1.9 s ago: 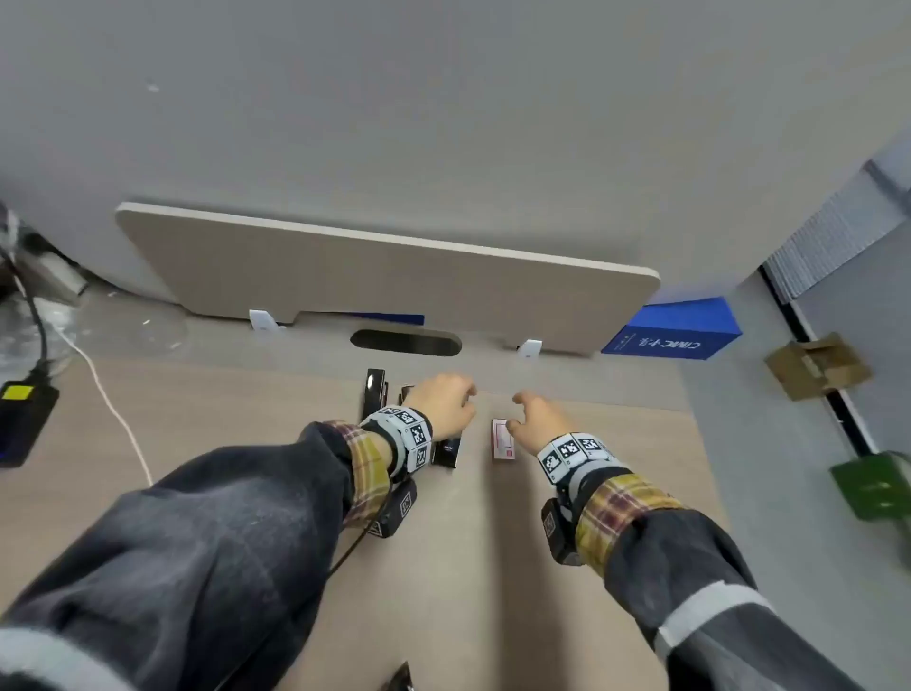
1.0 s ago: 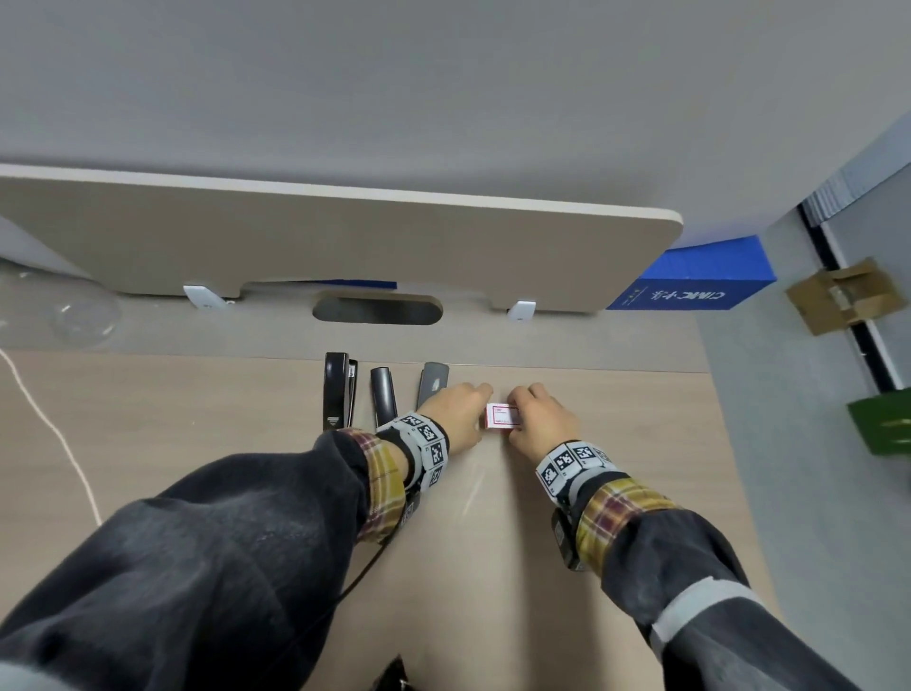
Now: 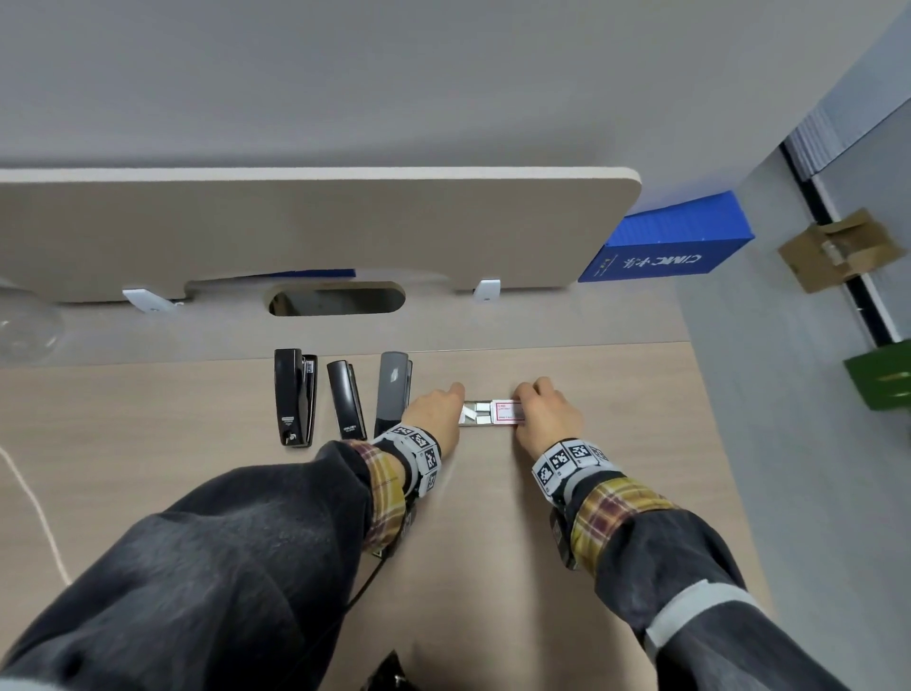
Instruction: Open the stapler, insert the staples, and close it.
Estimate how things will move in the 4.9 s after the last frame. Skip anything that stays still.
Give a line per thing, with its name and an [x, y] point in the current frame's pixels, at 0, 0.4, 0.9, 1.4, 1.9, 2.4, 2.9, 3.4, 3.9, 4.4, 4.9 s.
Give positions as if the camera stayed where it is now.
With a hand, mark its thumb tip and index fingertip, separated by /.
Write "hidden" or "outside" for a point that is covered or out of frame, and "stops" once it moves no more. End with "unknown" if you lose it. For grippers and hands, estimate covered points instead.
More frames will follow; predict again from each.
grey stapler: [393, 390] [393, 390] [392, 404] [399, 467] [391, 484] [364, 491] [354, 492] [377, 506] [386, 500] stops
left hand: [442, 417]/[452, 405] [442, 397]/[445, 387] [365, 415]/[357, 392] [376, 495]/[382, 470] [367, 517]/[377, 493] [300, 519]/[305, 490] [244, 512]/[263, 491] [367, 531]/[368, 472] [413, 437]/[422, 431] [412, 429]/[416, 433] [408, 414]/[411, 428]
right hand: [528, 420]/[520, 401] [521, 402]/[522, 378] [395, 398]/[387, 358] [410, 484]/[392, 470] [400, 508]/[407, 496] [403, 503]/[410, 491] [409, 504]/[413, 495] [409, 475]/[427, 481] [473, 412]/[472, 411] [466, 412]/[473, 414] [427, 447]/[435, 443]

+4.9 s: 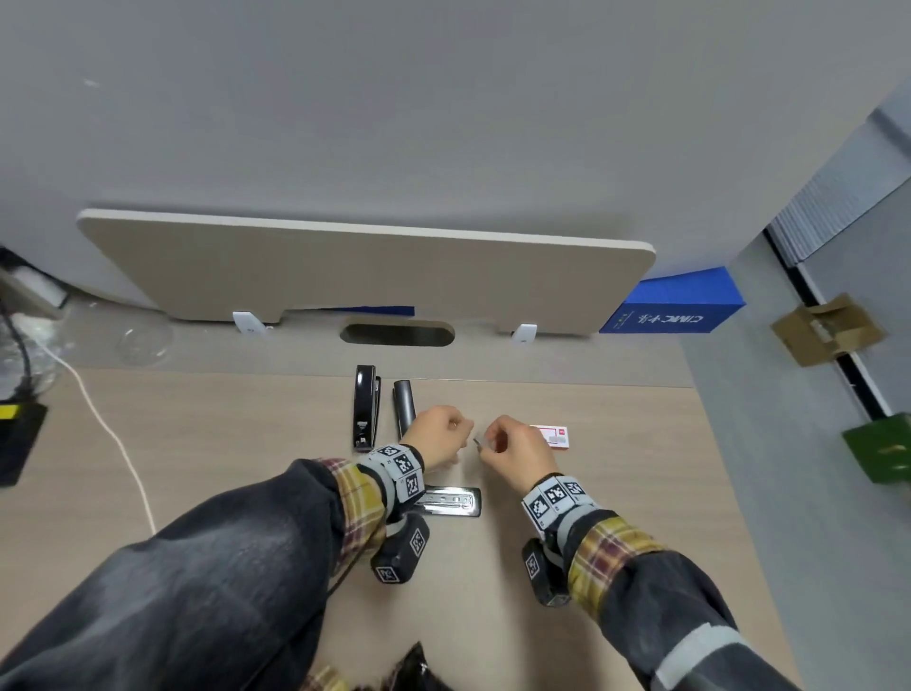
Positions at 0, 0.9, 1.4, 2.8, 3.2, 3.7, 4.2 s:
grey stapler: [441, 500] [441, 500] [422, 507] [358, 573] stops
silver strip of staples: [478, 443] [463, 475] [437, 472] [450, 495] [456, 501] [455, 479] [457, 482]
left hand: [468, 421]/[469, 434] [452, 472]/[453, 466] [421, 461]/[433, 462] [428, 487]/[438, 486] [429, 487]/[440, 485] [444, 467]/[451, 468] [422, 460]/[426, 456]
right hand: [482, 451]/[489, 447] [459, 485]/[462, 476] [461, 483]/[465, 479] [461, 497]/[466, 498] [455, 503]/[450, 493] [459, 470]/[451, 484] [462, 485]/[465, 483]

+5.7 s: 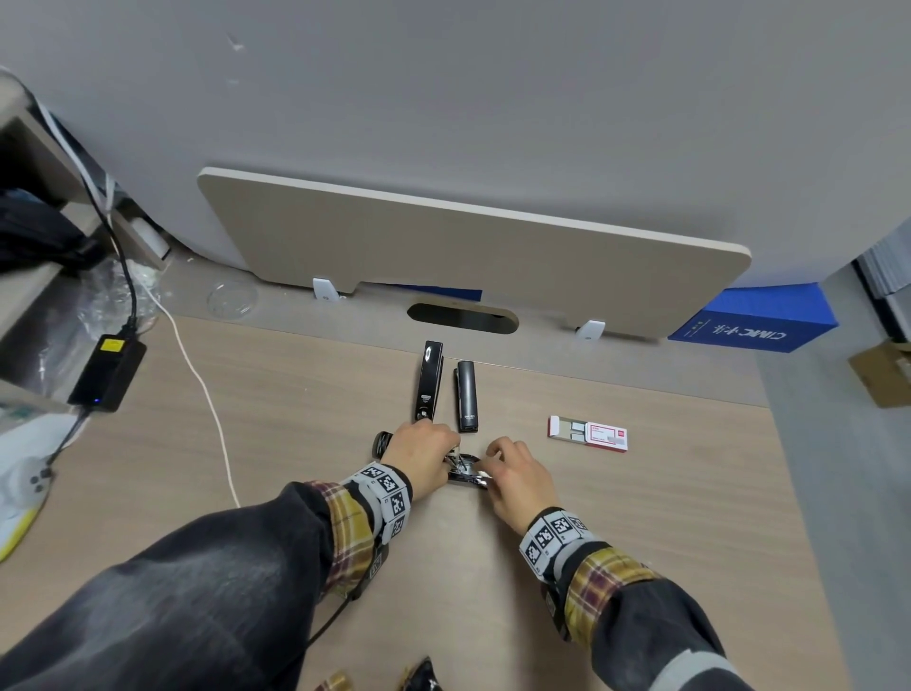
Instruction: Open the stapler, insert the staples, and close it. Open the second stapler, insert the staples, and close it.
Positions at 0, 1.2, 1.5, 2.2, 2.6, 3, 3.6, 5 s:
grey stapler: [458, 467] [510, 475] [528, 479] [512, 456] [522, 421] [517, 395] [506, 395] [506, 395]
slim glossy black stapler: [465, 396] [465, 396] [465, 396] [465, 396] [465, 396] [465, 396] [470, 382] [519, 489]
left hand: [444, 458]/[448, 451] [490, 471]/[484, 448] [510, 480]/[502, 454] [501, 475]/[492, 457] [533, 427]/[519, 418] [525, 383]/[507, 392] [471, 407]/[476, 393] [499, 476]/[508, 467]
right hand: [492, 491]/[479, 477] [548, 487]/[541, 474] [556, 487]/[545, 472] [554, 473]/[543, 471] [545, 439]/[535, 428] [510, 419]/[519, 408] [539, 423]/[534, 424] [541, 501]/[549, 484]

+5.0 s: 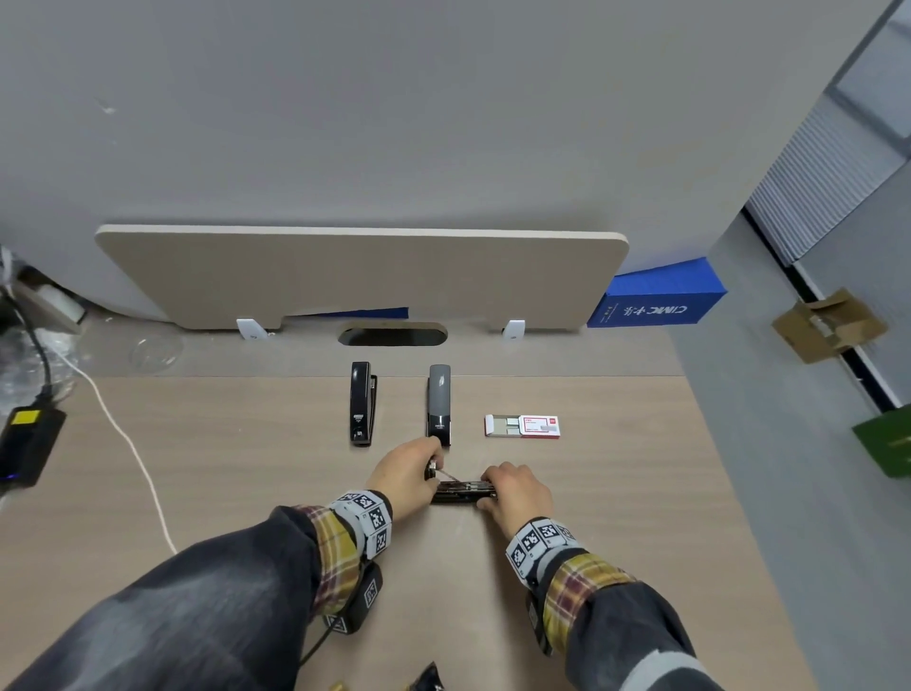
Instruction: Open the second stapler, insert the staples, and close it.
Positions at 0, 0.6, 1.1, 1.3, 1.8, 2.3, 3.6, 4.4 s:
slim glossy black stapler: [455, 489] [449, 487] [475, 490] stops
left hand: [431, 478]/[438, 468] [410, 481]/[402, 466] [466, 437]/[471, 442] [482, 430]/[489, 432] [485, 441]/[485, 441] [485, 439]/[479, 441] [474, 434]/[483, 436] [477, 438]/[484, 449]
right hand: [479, 497]/[485, 479] [491, 495]/[497, 483] [515, 424]/[512, 422] [519, 424]/[514, 426] [518, 425]/[508, 425] [535, 436]/[524, 422] [518, 444]/[508, 426] [487, 439]/[505, 435]

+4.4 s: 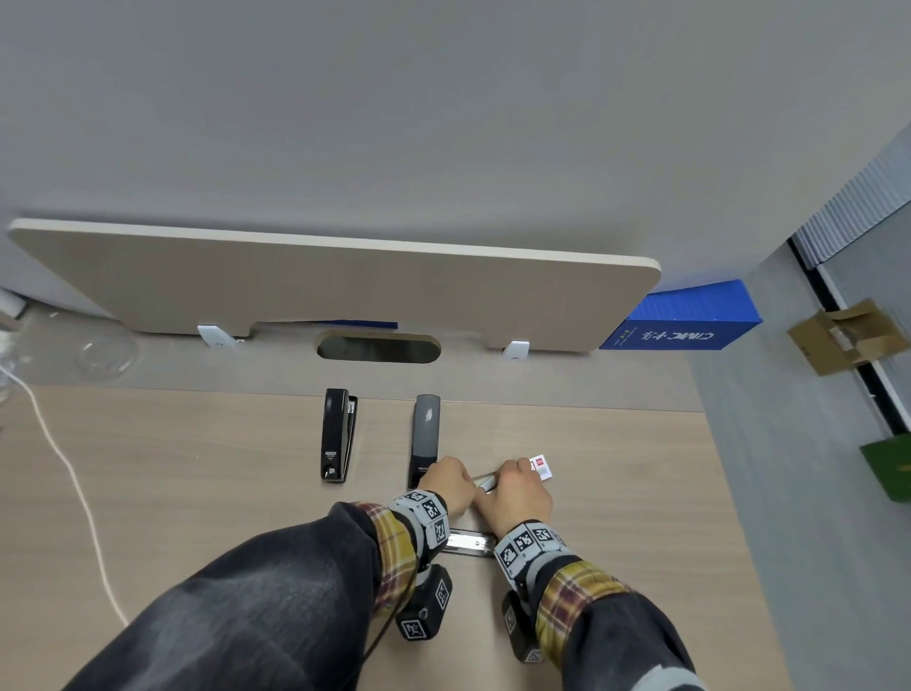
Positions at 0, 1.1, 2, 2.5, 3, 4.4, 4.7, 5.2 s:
small white and red staple box: [515, 474] [506, 498] stops
slim glossy black stapler: [464, 543] [464, 543] [464, 543] [442, 543] [443, 545] [440, 557] [440, 557] [426, 546]
silver strip of staples: hidden [463, 509] [461, 533] [459, 543] [463, 549] [464, 546] [465, 542] [444, 543]
left hand: [466, 487]/[473, 500] [464, 494]/[476, 497] [458, 516]/[453, 532] [422, 538]/[440, 542] [422, 546]/[443, 549] [455, 542]/[453, 543] [452, 543]/[448, 545] [416, 545]/[423, 540]
right hand: [477, 485]/[499, 479] [461, 522]/[472, 507] [467, 540]/[468, 526] [479, 542]/[484, 536] [486, 554]/[490, 542] [461, 559]/[457, 532] [456, 553]/[460, 531] [465, 546]/[467, 538]

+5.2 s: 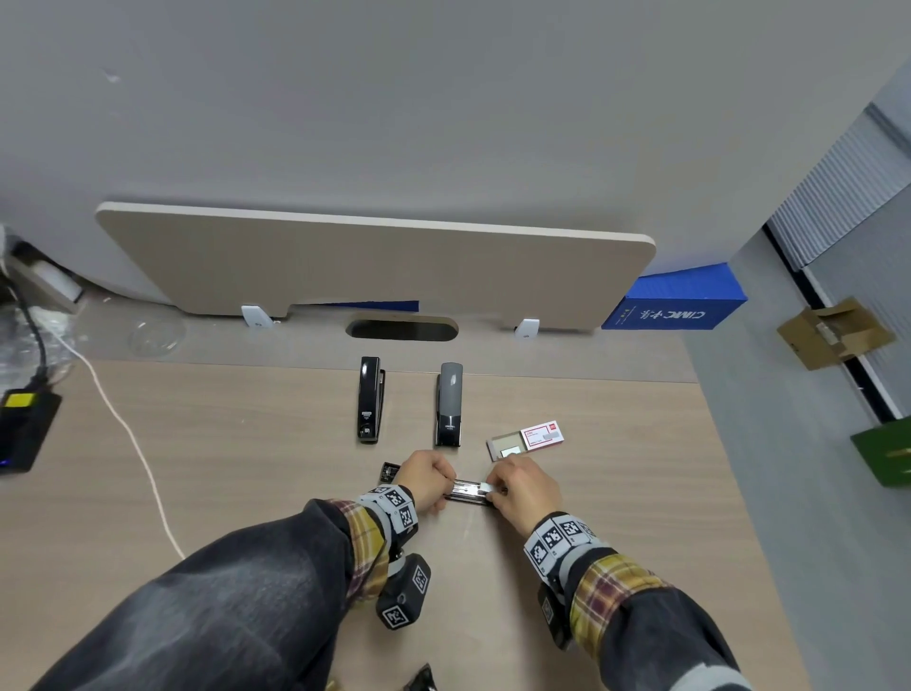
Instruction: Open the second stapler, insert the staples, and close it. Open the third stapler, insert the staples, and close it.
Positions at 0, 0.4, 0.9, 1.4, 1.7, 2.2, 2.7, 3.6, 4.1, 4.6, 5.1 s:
slim glossy black stapler: [455, 490] [459, 489] [459, 489] [462, 490] [462, 491] [456, 487] [489, 482] [452, 478] [405, 431] [420, 397] [424, 389]
left hand: [446, 490]/[453, 484] [451, 492]/[458, 486] [449, 489]/[459, 486] [449, 490]/[460, 486] [446, 494]/[458, 489] [407, 490]/[414, 469] [482, 487]/[475, 465] [450, 495]/[440, 476] [408, 438]/[394, 426] [426, 405]/[411, 396] [431, 391]/[413, 381]
right hand: [490, 490]/[491, 484] [489, 487]/[487, 481] [485, 489]/[484, 481] [493, 486]/[472, 481] [497, 493]/[472, 485] [519, 495]/[517, 484] [521, 502]/[512, 473] [527, 493]/[522, 484] [464, 448]/[457, 440] [473, 414]/[466, 409] [474, 403]/[466, 399]

